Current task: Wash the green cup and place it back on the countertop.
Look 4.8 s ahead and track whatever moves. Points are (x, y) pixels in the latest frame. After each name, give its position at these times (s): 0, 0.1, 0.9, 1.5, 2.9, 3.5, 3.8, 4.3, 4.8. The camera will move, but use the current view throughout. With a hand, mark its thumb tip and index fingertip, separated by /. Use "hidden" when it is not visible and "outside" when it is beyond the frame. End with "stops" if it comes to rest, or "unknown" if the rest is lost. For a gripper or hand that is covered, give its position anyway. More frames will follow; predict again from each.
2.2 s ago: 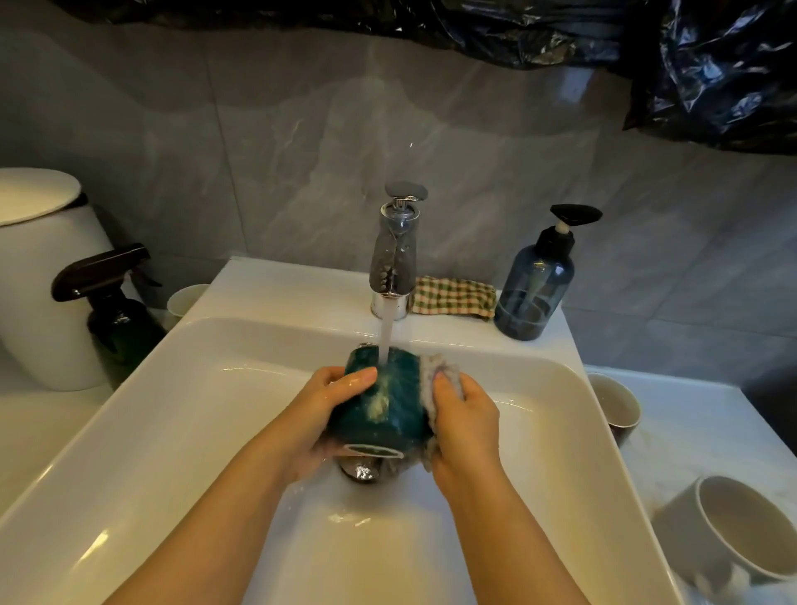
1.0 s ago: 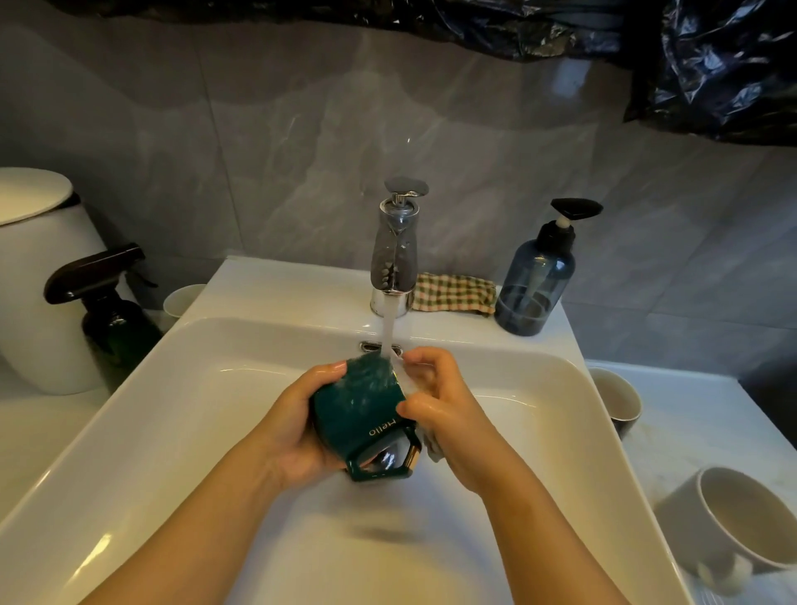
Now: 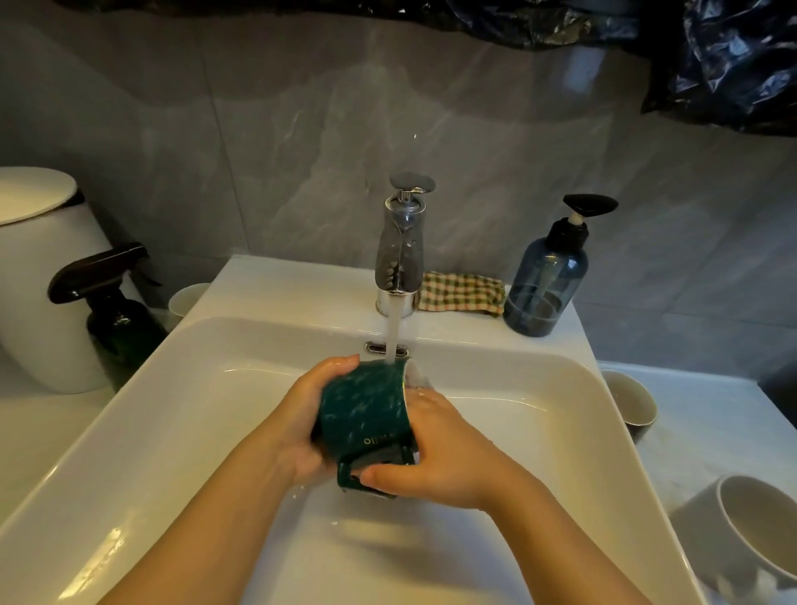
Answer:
dark green mug: (366, 412) (374, 414) (376, 414) (383, 407) (375, 397) (394, 400) (397, 400) (394, 398) (398, 394)
grey dishcloth: (418, 380) (425, 384) (435, 418) (442, 408) hidden (411, 500) (419, 503) (443, 451) (463, 407)
left hand: (370, 362)/(390, 388) (377, 368)/(403, 403) (381, 363)/(395, 383) (383, 363)/(401, 378) (357, 347)/(384, 363) (387, 363)/(397, 363) (386, 363)/(399, 365) (379, 367)/(397, 360) (372, 345)/(408, 360)
right hand: (355, 461)/(345, 425) (362, 419)/(353, 412) (343, 458)/(337, 428) (344, 430)/(340, 411) (348, 452)/(361, 435) (373, 427)/(357, 383) (355, 460)/(347, 412) (352, 462)/(343, 400) (363, 440)/(361, 404)

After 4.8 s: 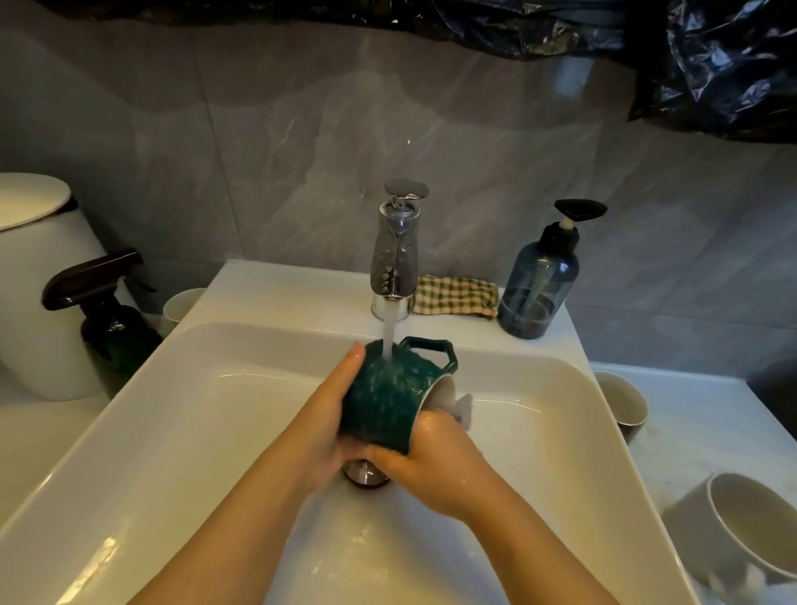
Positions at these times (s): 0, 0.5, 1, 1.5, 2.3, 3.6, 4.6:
dark green mug: (394, 397) (391, 405) (398, 402) (391, 411) (364, 402) (362, 406) (385, 416)
grey dishcloth: (458, 409) (437, 444) (408, 490) (379, 498) (427, 434) (408, 383) hidden
left hand: (367, 349)/(404, 363) (383, 357)/(402, 366) (391, 397)/(396, 342) (375, 356)/(384, 342) (347, 360)/(363, 388) (349, 356)/(375, 388) (367, 361)/(392, 377)
right hand: (360, 444)/(358, 408) (376, 457)/(359, 435) (409, 374)/(371, 364) (386, 391)/(368, 371) (434, 397)/(404, 384) (346, 458)/(349, 418) (356, 484)/(330, 420)

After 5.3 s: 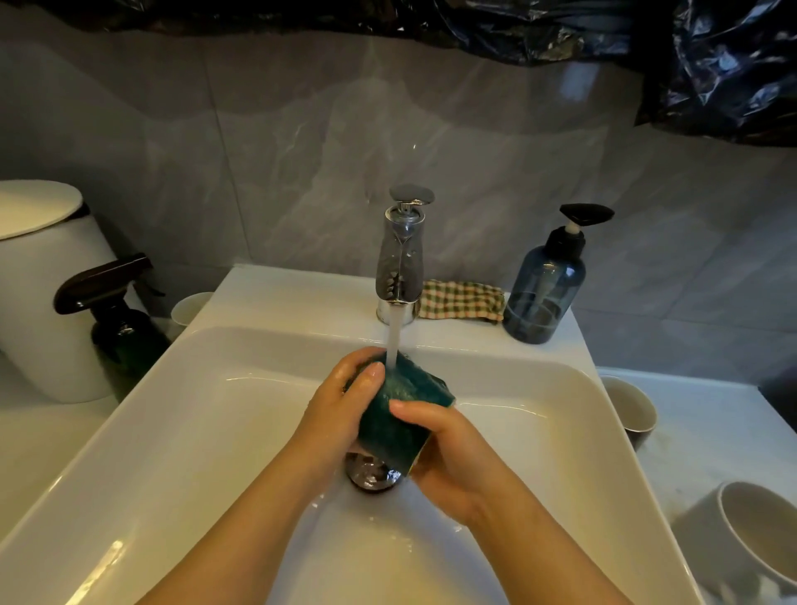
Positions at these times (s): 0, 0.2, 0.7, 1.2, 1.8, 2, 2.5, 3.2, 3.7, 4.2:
dark green mug: (401, 412) (397, 406) (408, 408) (403, 407) (406, 404) (394, 423) (371, 392) (374, 388) (398, 406) (399, 413)
grey dishcloth: hidden hidden hidden hidden hidden hidden (427, 392) (399, 416) (430, 403) (424, 411)
left hand: (376, 358)/(391, 348) (387, 369)/(409, 366) (382, 393)/(405, 360) (399, 382)/(404, 354) (405, 367)/(399, 349) (387, 371)/(412, 397) (348, 349)/(351, 337) (356, 347)/(390, 357) (420, 371)/(396, 345) (421, 394)/(401, 345)
right hand: (375, 414)/(368, 377) (360, 446)/(356, 397) (379, 443)/(372, 388) (422, 363)/(382, 358) (403, 377)/(390, 360) (365, 428)/(358, 401) (443, 365)/(419, 379) (359, 417)/(390, 345) (441, 352)/(447, 340) (431, 354)/(447, 322)

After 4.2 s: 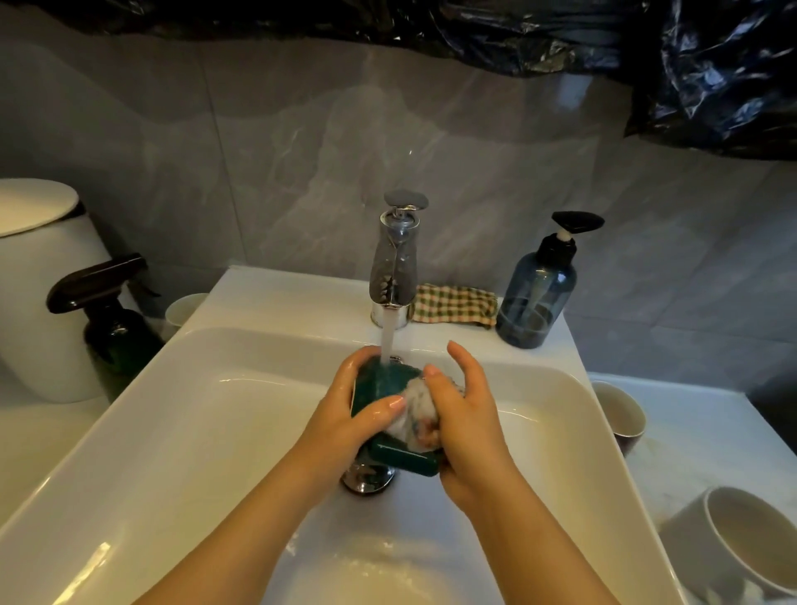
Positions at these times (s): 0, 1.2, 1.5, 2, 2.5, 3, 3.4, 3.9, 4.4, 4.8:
dark green mug: (391, 415) (393, 415) (373, 417) (406, 387) (405, 432) (384, 443) (379, 398) (357, 447) (335, 456) (322, 412)
grey dishcloth: (416, 414) (439, 376) (414, 373) (459, 428) (465, 405) (409, 405) (422, 457) (438, 500) (504, 524) (503, 526)
left hand: (413, 396)/(394, 348) (353, 361)/(358, 395) (369, 381)/(363, 412) (357, 356)/(344, 413) (365, 389)/(356, 418) (379, 408)/(354, 443) (364, 383)/(350, 423) (346, 404)/(343, 438) (346, 447)/(299, 486) (324, 480)/(310, 444)
right hand: (424, 358)/(440, 326) (449, 359)/(462, 338) (378, 396)/(399, 331) (434, 381)/(390, 376) (462, 374)/(443, 373) (402, 400)/(386, 354) (423, 383)/(420, 405) (407, 473)/(412, 473) (469, 488)/(484, 499) (518, 452)/(474, 477)

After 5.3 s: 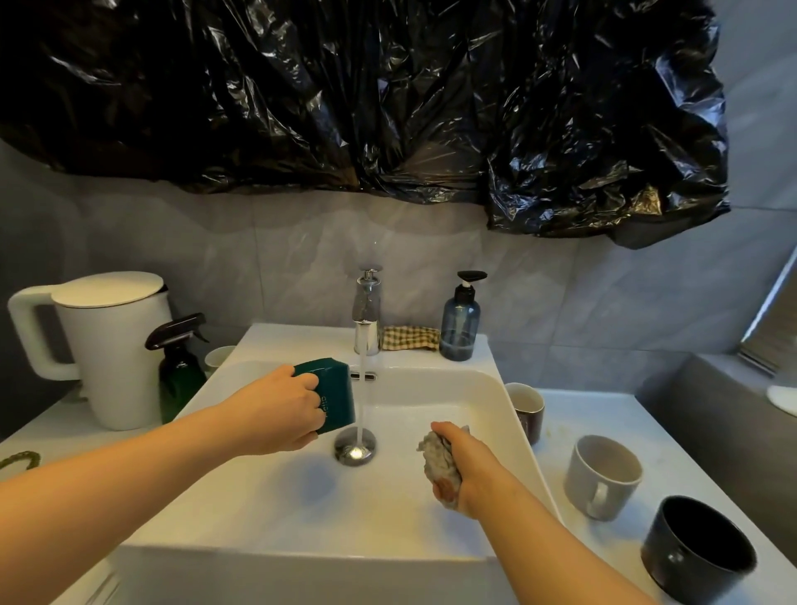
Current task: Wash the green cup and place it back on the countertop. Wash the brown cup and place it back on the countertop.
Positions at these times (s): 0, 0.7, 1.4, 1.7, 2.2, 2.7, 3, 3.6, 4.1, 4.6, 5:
dark green mug: (326, 394) (363, 414) (609, 439) (623, 511) (618, 533) (616, 518) stops
grey dishcloth: (440, 463) (459, 467) (660, 487) (698, 531) (718, 559) (710, 520) (661, 460) (624, 436) (612, 408) (455, 419) (409, 409)
brown mug: (524, 412) (524, 412) (524, 412) (524, 412) (524, 412) (524, 412) (524, 412) (524, 405) (546, 347) (396, 385) (372, 394)
left hand: (323, 425)/(315, 412) (369, 425)/(347, 435) (580, 416)/(597, 437) (603, 502)/(627, 527) (596, 533)/(621, 565) (594, 500)/(591, 490) (544, 425)/(534, 425) (523, 410)/(522, 415) (522, 342)/(530, 357) (374, 379)/(375, 395) (351, 385)/(348, 403)
right hand: (423, 426)/(423, 447) (466, 443)/(451, 455) (649, 436)/(639, 458) (686, 478)/(679, 500) (706, 506)/(698, 520) (695, 472)/(701, 494) (647, 419)/(658, 439) (613, 401)/(619, 416) (611, 375)/(604, 386) (454, 388)/(463, 386) (410, 380)/(422, 384)

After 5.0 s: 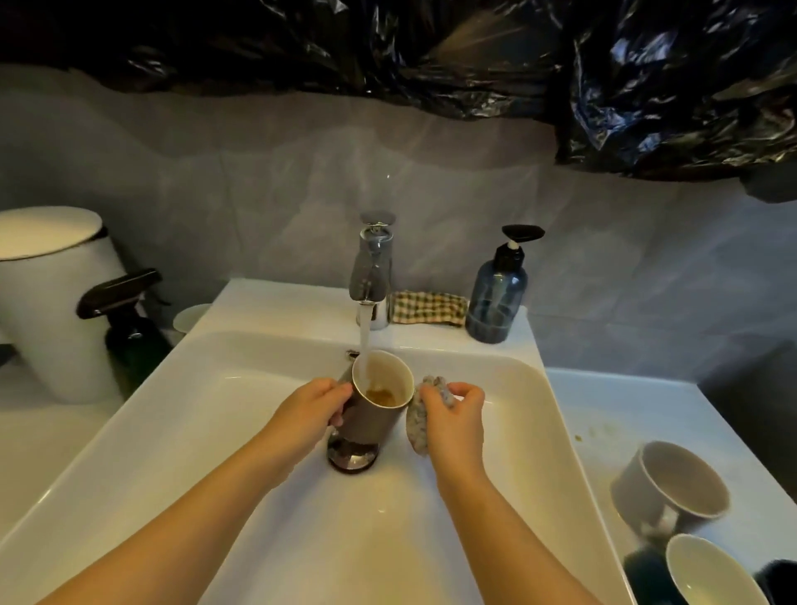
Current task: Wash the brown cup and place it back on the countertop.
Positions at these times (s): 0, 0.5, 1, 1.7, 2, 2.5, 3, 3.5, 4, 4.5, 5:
grey dishcloth: (423, 414) (426, 421) (429, 428) (432, 430) (431, 430) (436, 428) (446, 426) (436, 421) (441, 405) (392, 374) (347, 350)
brown mug: (375, 397) (368, 409) (365, 403) (370, 409) (372, 412) (368, 396) (357, 378) (377, 388) (377, 419) (342, 397) (338, 400)
left hand: (347, 379)/(342, 407) (337, 380)/(328, 413) (311, 371)/(298, 408) (339, 390)/(327, 417) (332, 385)/(320, 415) (363, 431)/(336, 444) (356, 410)/(333, 424) (322, 370)/(322, 394) (341, 374)/(321, 401) (325, 362)/(308, 389) (326, 362)/(312, 388)
right hand: (427, 376)/(443, 381) (429, 380)/(438, 391) (434, 389)/(445, 393) (438, 388)/(447, 393) (440, 389)/(448, 392) (444, 389)/(453, 392) (456, 387)/(466, 393) (459, 389)/(451, 389) (465, 378)/(459, 365) (407, 329)/(390, 332) (336, 353)/(341, 354)

